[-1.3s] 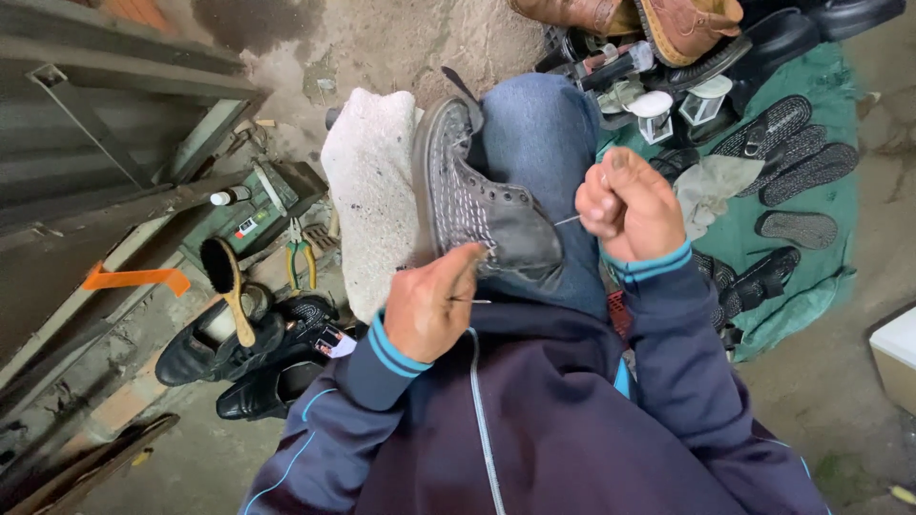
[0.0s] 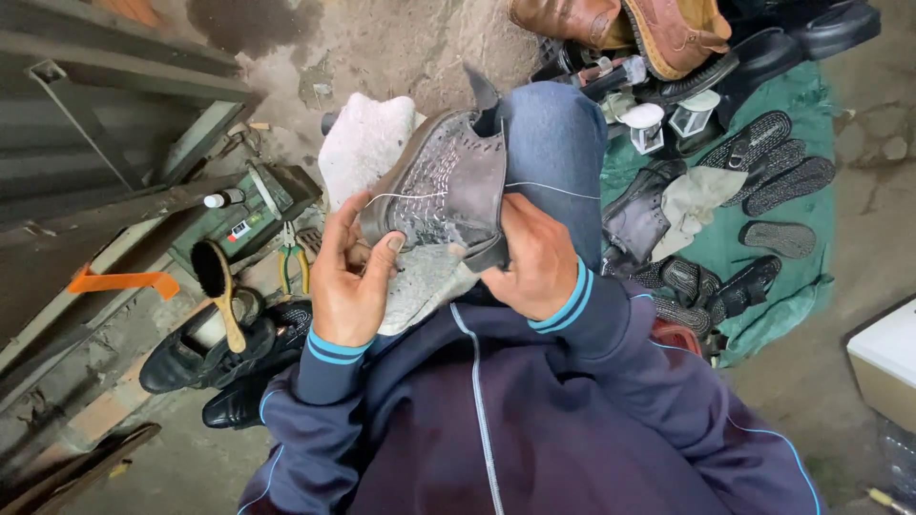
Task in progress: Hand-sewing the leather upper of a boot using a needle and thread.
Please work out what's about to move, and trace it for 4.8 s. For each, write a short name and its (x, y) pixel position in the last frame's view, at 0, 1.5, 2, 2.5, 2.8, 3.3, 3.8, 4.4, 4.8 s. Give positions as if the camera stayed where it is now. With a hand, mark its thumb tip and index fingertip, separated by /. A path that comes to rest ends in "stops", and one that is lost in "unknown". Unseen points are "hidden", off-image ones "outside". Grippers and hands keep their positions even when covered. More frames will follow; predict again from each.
sewing awl with wooden handle: (365, 257) (369, 276) (410, 277) (428, 269) (432, 268) (443, 250) (451, 241) hidden hidden
left hand: (392, 237)/(363, 200) (382, 278)/(369, 228) (421, 281)/(430, 240) (426, 290)/(437, 256) (425, 290)/(438, 259) (428, 283)/(438, 252) (430, 283)/(453, 246) (436, 268)/(462, 231) (440, 265)/(464, 227)
right hand: (467, 242)/(477, 222) (480, 239)/(471, 226) (484, 236)/(471, 222) (477, 245)/(469, 223) (479, 246)/(472, 222) (479, 246)/(476, 215) (480, 224)/(476, 238) (468, 230)/(465, 224) (472, 226)/(465, 219)

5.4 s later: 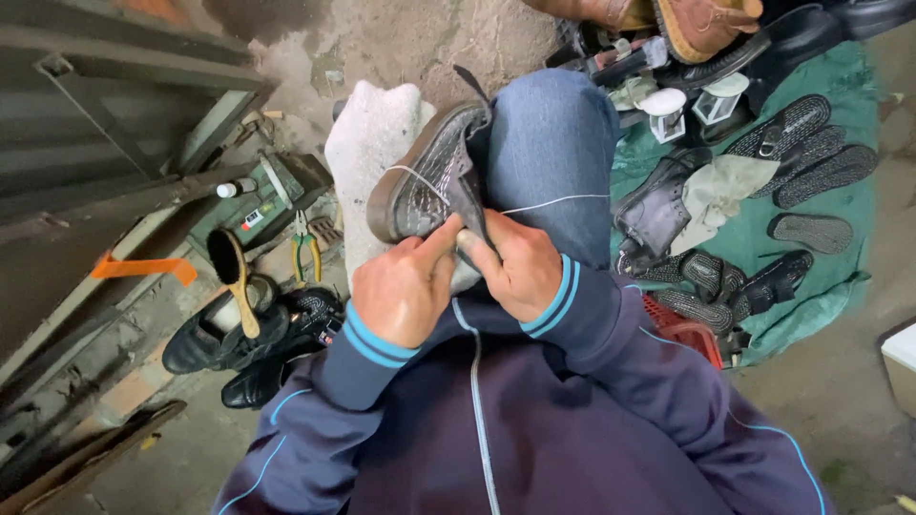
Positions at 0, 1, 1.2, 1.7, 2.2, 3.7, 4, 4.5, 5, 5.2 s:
dark grey leather boot: (434, 175) (450, 183) (452, 183) (448, 182) (451, 183) (461, 181) (459, 178) (459, 180) (445, 179) (438, 181)
sewing awl with wooden handle: hidden (415, 230) (411, 238) (407, 231) (408, 230) hidden (413, 224) (400, 224) (386, 236) (380, 241)
white sewing thread: (547, 202) (589, 194) (579, 199) (522, 215) (588, 192) (586, 200) (589, 199) (596, 193) (586, 197) (581, 197)
left hand: (444, 255)/(459, 222) (404, 244)/(426, 218) (398, 252)/(422, 226) (394, 245)/(417, 221) (407, 240)/(428, 219) (431, 225)/(436, 210) (435, 217)/(398, 233) (420, 223)/(382, 251) (382, 249)/(394, 223) (386, 255)/(395, 225)
right hand: (456, 233)/(456, 218) (499, 228)/(498, 229) (472, 242)/(473, 233) (539, 230)/(531, 232) (477, 214)/(465, 198) (499, 222)/(478, 239) (493, 219)/(478, 241) (499, 201)/(473, 193) (444, 187)/(457, 201) (434, 186)/(444, 195)

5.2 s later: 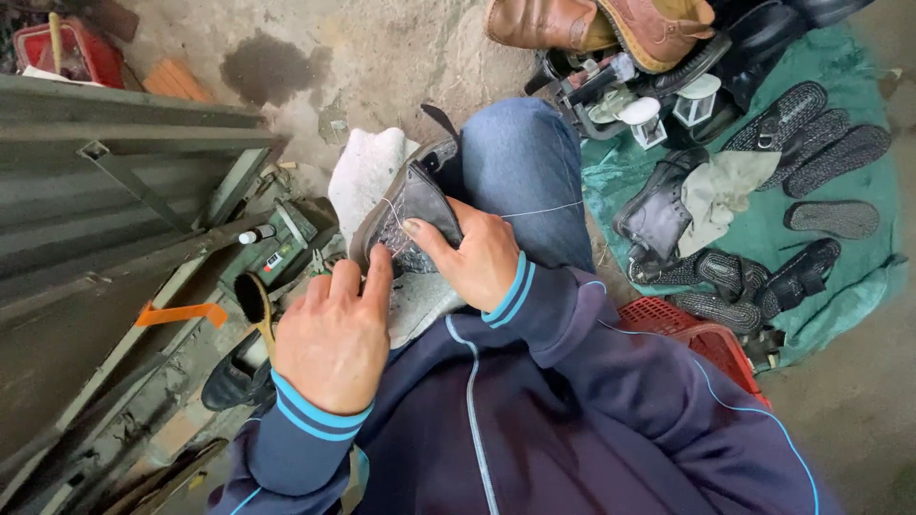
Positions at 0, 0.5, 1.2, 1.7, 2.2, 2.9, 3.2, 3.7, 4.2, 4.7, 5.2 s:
dark grey leather boot: (409, 212) (423, 213) (426, 203) (416, 203) (450, 210) (431, 215) (412, 225) (419, 221) (429, 215) (422, 217) (431, 227)
sewing awl with wooden handle: (365, 271) (353, 284) (392, 246) (415, 278) (419, 219) (410, 244) (333, 369) (419, 256) (397, 281) (395, 277) (400, 295)
white sewing thread: (537, 212) (400, 229) (399, 210) (409, 210) (444, 201) (529, 223) (422, 280) (533, 207) (459, 234) stops
left hand: (371, 282)/(377, 255) (340, 301)/(356, 278) (404, 247)/(398, 224) (424, 259)/(408, 297) (411, 225)/(419, 211) (416, 262)/(411, 253) (363, 366)/(369, 367) (417, 250)/(416, 243) (416, 254)/(420, 253) (416, 254)/(422, 250) (417, 279)/(422, 268)
right hand: (408, 216)/(422, 223) (491, 216)/(492, 233) (449, 199)/(468, 209) (437, 190)/(451, 209) (492, 223)/(491, 237) (529, 231)/(523, 224) (592, 208)/(598, 197) (509, 223)/(505, 223) (516, 204)/(505, 191) (447, 244)/(453, 234) (503, 226)/(489, 243)

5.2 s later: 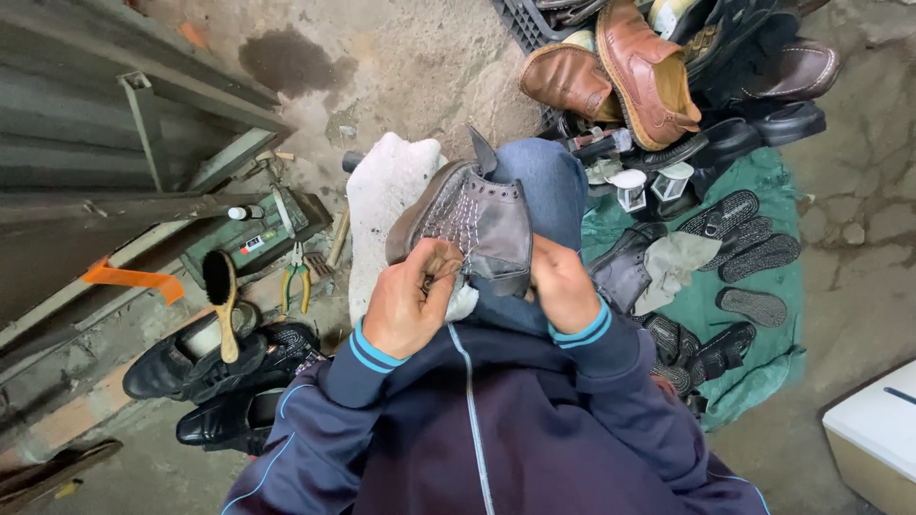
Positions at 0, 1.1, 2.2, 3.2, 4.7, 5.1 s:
dark grey leather boot: (469, 225) (449, 349) (389, 255) (400, 184) (405, 224) (404, 223)
sewing awl with wooden handle: (429, 280) (414, 381) (367, 294) (369, 246) (394, 250) (394, 250)
white sewing thread: (465, 250) (524, 266) stops
left hand: (449, 269)/(457, 259) (430, 378)/(435, 375) (375, 283)/(383, 290) (379, 239)/(383, 245) (376, 278)/(399, 254) (374, 280)/(397, 256)
right hand: (522, 242)/(503, 256) (458, 345)/(452, 334) (405, 254)/(418, 264) (419, 218)/(417, 221) (424, 251)/(420, 247) (418, 247)/(415, 247)

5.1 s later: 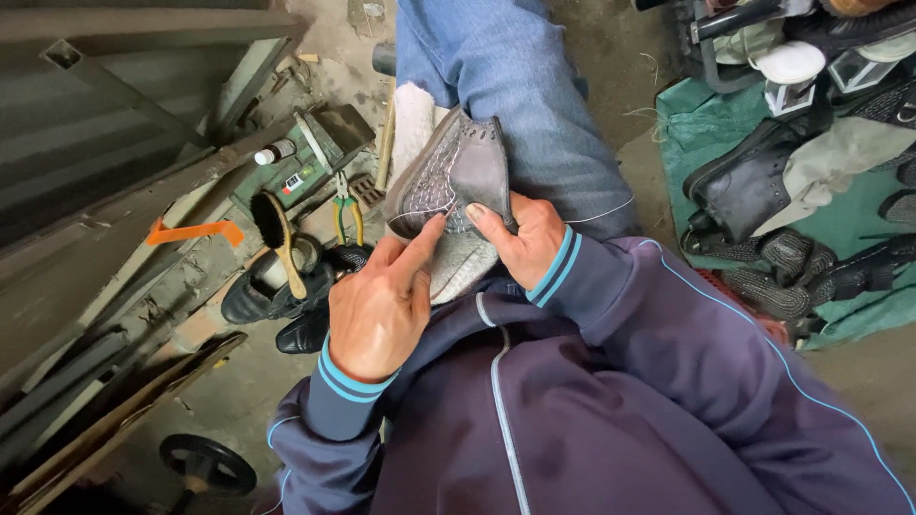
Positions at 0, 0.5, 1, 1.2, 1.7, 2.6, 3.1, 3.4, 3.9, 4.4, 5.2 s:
dark grey leather boot: (452, 175) (440, 175) (452, 167) (455, 163) (451, 159) (457, 164) (466, 162) (478, 163) (474, 163) (479, 164) (480, 168)
sewing awl with wooden handle: (441, 219) hidden hidden hidden (424, 196) (376, 223) (351, 238) (370, 240) (438, 226) (429, 225) (436, 243)
white sewing thread: (594, 217) (594, 217) (504, 181) (561, 155) (505, 188) (614, 163) (436, 192) (584, 162) (455, 178) stops
left hand: (420, 261)/(446, 225) (434, 244)/(460, 199) (420, 226)/(455, 194) (417, 217)/(452, 189) (413, 206)/(431, 188) (443, 202)/(417, 213) (385, 233)/(343, 259) (402, 217)/(395, 231) (448, 199)/(462, 200) (425, 222)/(433, 217) (467, 234)/(453, 244)
right hand: (473, 208)/(470, 200) (470, 196)/(463, 191) (516, 190)/(504, 164) (657, 117)/(661, 102) (508, 184)/(501, 185) (510, 195)/(483, 161) (557, 153)/(536, 168) (643, 148)/(631, 139) (497, 189)/(495, 189) (497, 180)/(503, 190) (501, 184)/(509, 206)

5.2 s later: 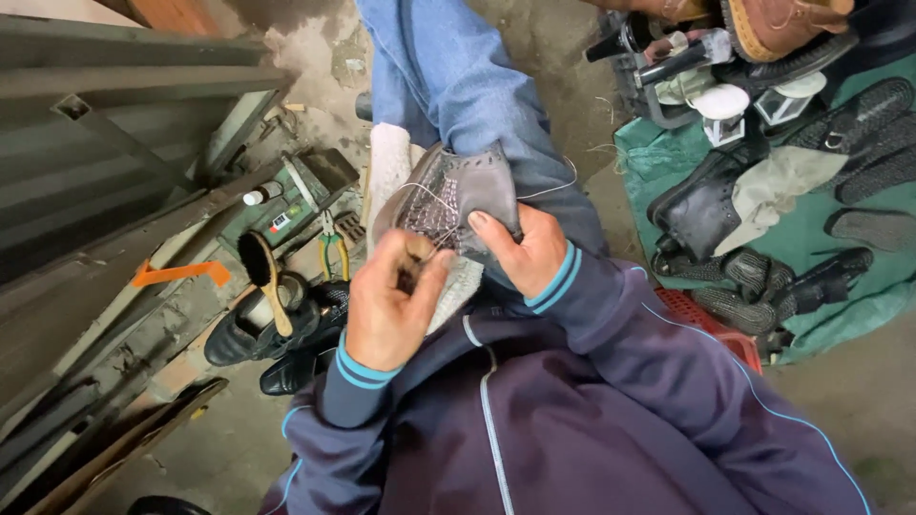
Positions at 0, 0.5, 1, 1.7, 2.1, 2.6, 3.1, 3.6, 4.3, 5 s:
sewing awl with wooden handle: (418, 263) (434, 244) (439, 221) (420, 259) (437, 248) (446, 251) (403, 240) (381, 265) (407, 279) (432, 244)
white sewing thread: (437, 207) (538, 234) (542, 225) (450, 205) (543, 210) (541, 228) (444, 215) (558, 204) stops
left hand: (445, 255)/(433, 264) (416, 230)/(432, 229) (436, 221)/(434, 213) (433, 241)/(425, 224) (447, 230)/(439, 213) (435, 227)/(440, 233) (410, 232)/(412, 222) (403, 239)/(393, 222) (409, 296)/(404, 252) (420, 283)/(433, 247)
right hand: (475, 210)/(484, 231) (553, 224)/(555, 256) (573, 221)/(572, 242) (524, 207)/(516, 206) (613, 181)/(600, 211) (604, 195)/(593, 220) (497, 214)/(492, 197) (471, 215)/(468, 226) (463, 231)/(464, 221) (458, 231)/(460, 220)

